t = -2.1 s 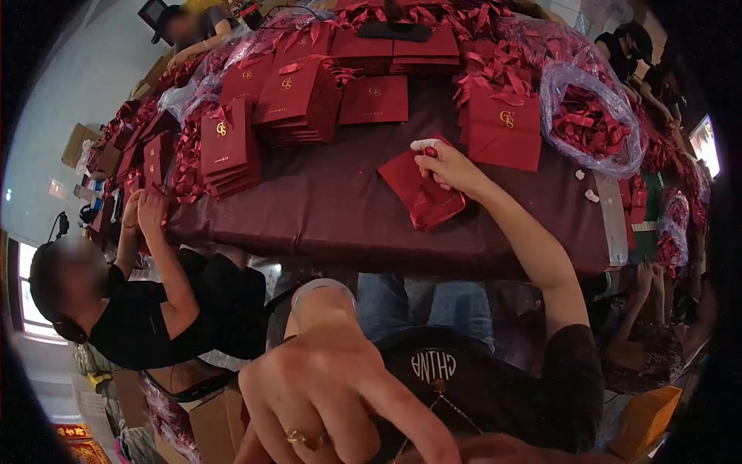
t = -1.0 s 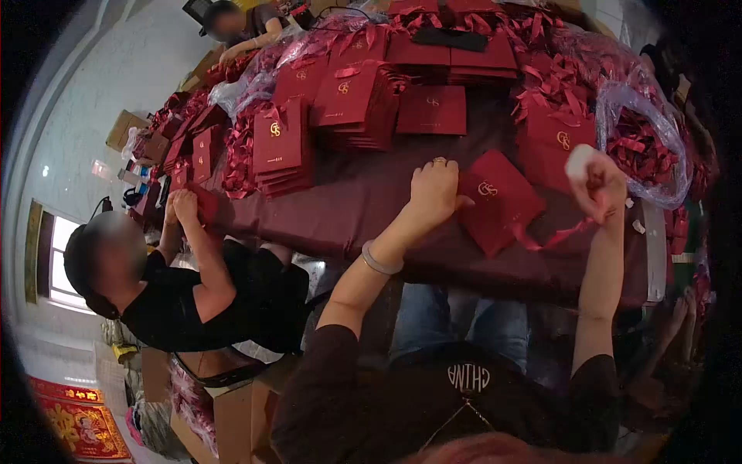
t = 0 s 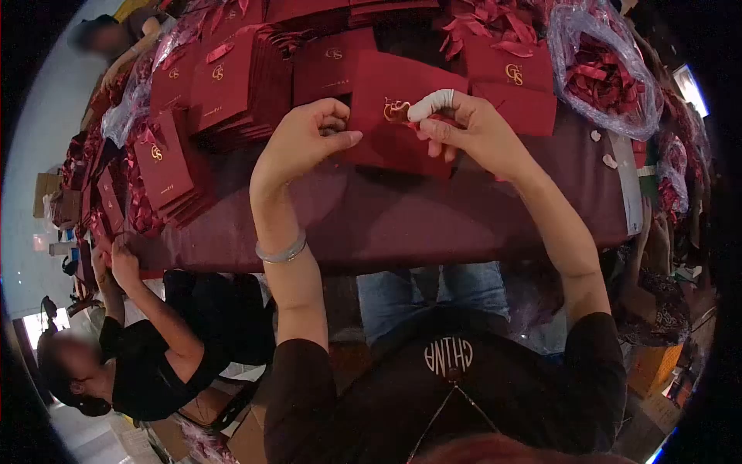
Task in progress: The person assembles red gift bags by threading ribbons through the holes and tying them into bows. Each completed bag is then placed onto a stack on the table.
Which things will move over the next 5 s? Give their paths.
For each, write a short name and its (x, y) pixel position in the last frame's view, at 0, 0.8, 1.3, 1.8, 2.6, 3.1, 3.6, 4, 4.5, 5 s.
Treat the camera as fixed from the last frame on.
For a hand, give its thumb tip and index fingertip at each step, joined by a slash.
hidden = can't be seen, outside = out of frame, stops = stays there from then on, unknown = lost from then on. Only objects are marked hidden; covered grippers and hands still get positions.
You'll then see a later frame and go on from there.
red gift bag with gold logo: (403, 114) (400, 112) (402, 115) (395, 114) (396, 109) (406, 99) (403, 99) (399, 92) stops
red satin ribbon: (446, 130) (520, 170) (524, 169) (519, 170) (505, 171) (505, 169) (507, 166) stops
left hand: (356, 139)/(351, 127) (368, 154)/(366, 122) (363, 170)/(367, 126) (369, 166)/(362, 129) (369, 168)/(362, 130) (372, 158)/(364, 127) (373, 156)/(363, 130) (376, 152)/(365, 120) stops
right hand: (424, 126)/(412, 117) (398, 133)/(401, 122) (396, 140)/(398, 129) (395, 147)/(398, 136) (389, 144)/(390, 138) (389, 147)/(388, 135) (394, 141)/(393, 133) (395, 134)/(393, 124) (390, 142)/(389, 134) (392, 139)/(391, 131)

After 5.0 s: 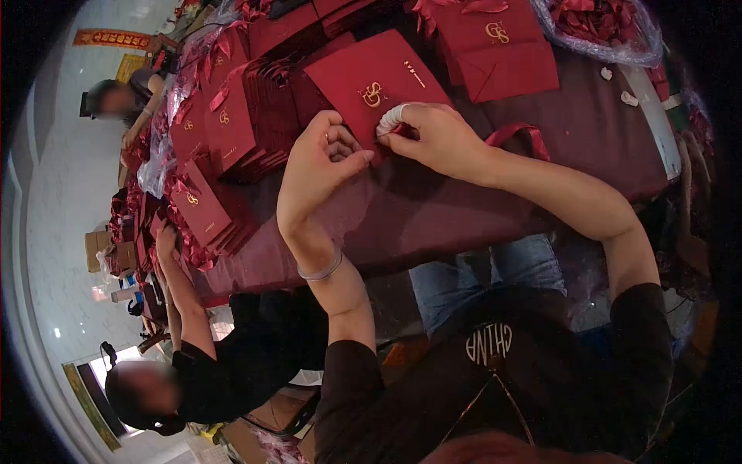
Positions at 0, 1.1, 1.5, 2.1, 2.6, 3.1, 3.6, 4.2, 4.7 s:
red gift bag with gold logo: (378, 89) (385, 89) (381, 86) (381, 87) (380, 90) (387, 84) (386, 118) (375, 113) (377, 123)
red satin ribbon: (514, 130) (515, 127) (513, 126) (514, 128) (519, 129) (517, 129) (399, 140) (388, 133) (383, 143)
left hand: (371, 154)/(353, 127) (377, 149)/(358, 125) (379, 155)/(358, 129) (367, 143)/(352, 118) (367, 151)/(357, 123) (366, 143)/(361, 119) (360, 164)/(351, 154) (334, 149)/(331, 137) (318, 136)/(311, 137)
right hand: (388, 138)/(387, 130) (393, 134)/(392, 123) (395, 143)/(383, 128) (383, 127)/(386, 115) (384, 128)/(379, 122) (387, 126)/(392, 107) (398, 149)/(387, 129) (402, 138)/(389, 124) (437, 135)/(425, 129)

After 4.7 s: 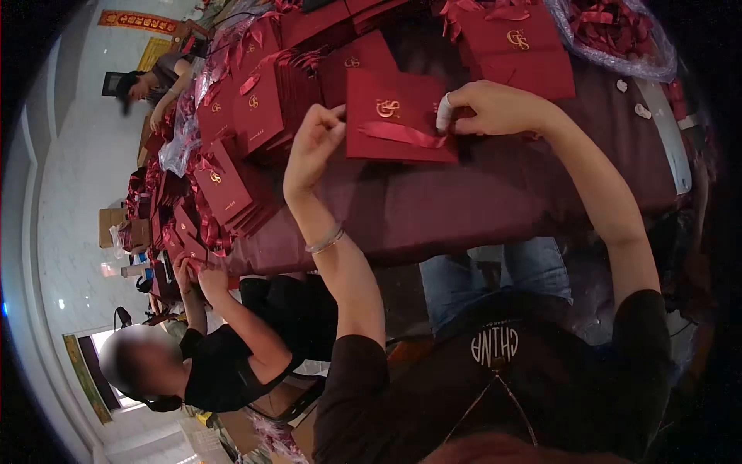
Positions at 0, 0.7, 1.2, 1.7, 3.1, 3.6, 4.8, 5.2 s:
red gift bag with gold logo: (401, 116) (432, 124) (431, 124) (433, 124) (414, 101) (437, 107) (454, 115) (458, 115)
red satin ribbon: (406, 136) (421, 147) (432, 142) (437, 138) (457, 116) (457, 149) (467, 155) (472, 155)
left hand: (345, 124)/(338, 124) (343, 179)/(336, 176) (400, 120)/(372, 123) (400, 117)/(376, 123) (369, 100)/(364, 89) (393, 107)/(386, 92) (418, 118)/(409, 98) (422, 118)/(411, 94)
right hand: (457, 131)/(446, 126) (451, 157)/(422, 119) (450, 145)/(444, 131) (446, 131)/(450, 139) (448, 54)/(433, 52) (430, 83)/(424, 70) (438, 99)/(436, 89) (439, 100)/(439, 93)

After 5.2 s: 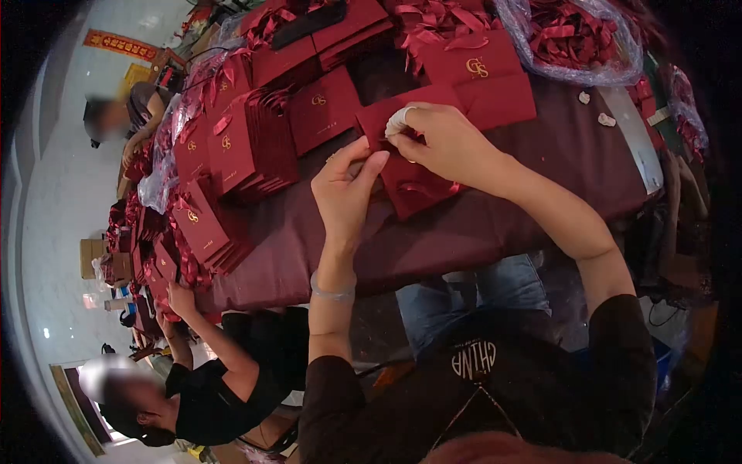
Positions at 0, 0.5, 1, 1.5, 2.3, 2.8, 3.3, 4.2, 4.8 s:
red gift bag with gold logo: (417, 151) (417, 148) (419, 150) (427, 154) (429, 164) (420, 188) (428, 196) stops
red satin ribbon: (431, 190) (426, 185) (423, 185) (447, 187) (439, 152) (433, 190) (395, 199) (394, 222) (402, 200)
left hand: (383, 157)/(371, 134) (388, 159)/(370, 131) (389, 160)/(374, 138) (378, 155)/(376, 137) (376, 158)/(377, 145) (365, 203)/(362, 200) (358, 261)/(352, 249) (356, 271)/(350, 273) (408, 240)/(413, 209)
right hand: (397, 140)/(398, 132) (392, 129)/(392, 121) (391, 136)/(393, 127) (393, 137)/(393, 132) (413, 95)/(378, 121) (403, 103)/(370, 142) (387, 131)/(370, 163) stops

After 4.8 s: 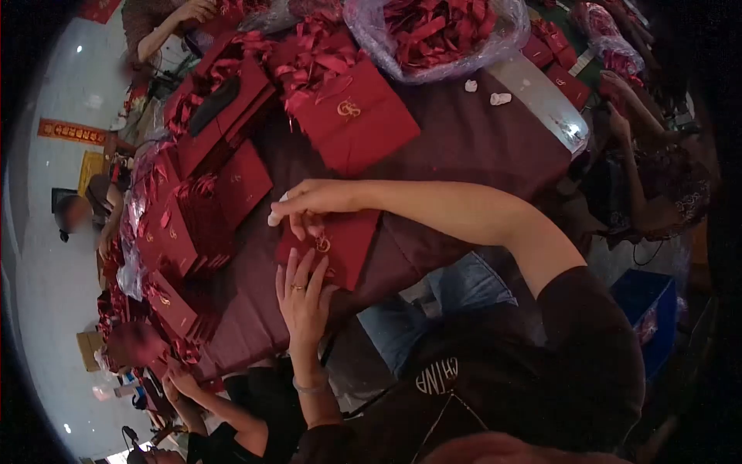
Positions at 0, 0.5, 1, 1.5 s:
red satin ribbon: hidden hidden (404, 15) (309, 273)
left hand: (330, 283)/(323, 257) (251, 228)/(238, 221) (341, 274)/(331, 257) (316, 273)/(274, 257)
right hand: (275, 206)/(276, 227) (396, 19)/(413, 14) (391, 12)/(394, 3) (313, 278)/(296, 286)

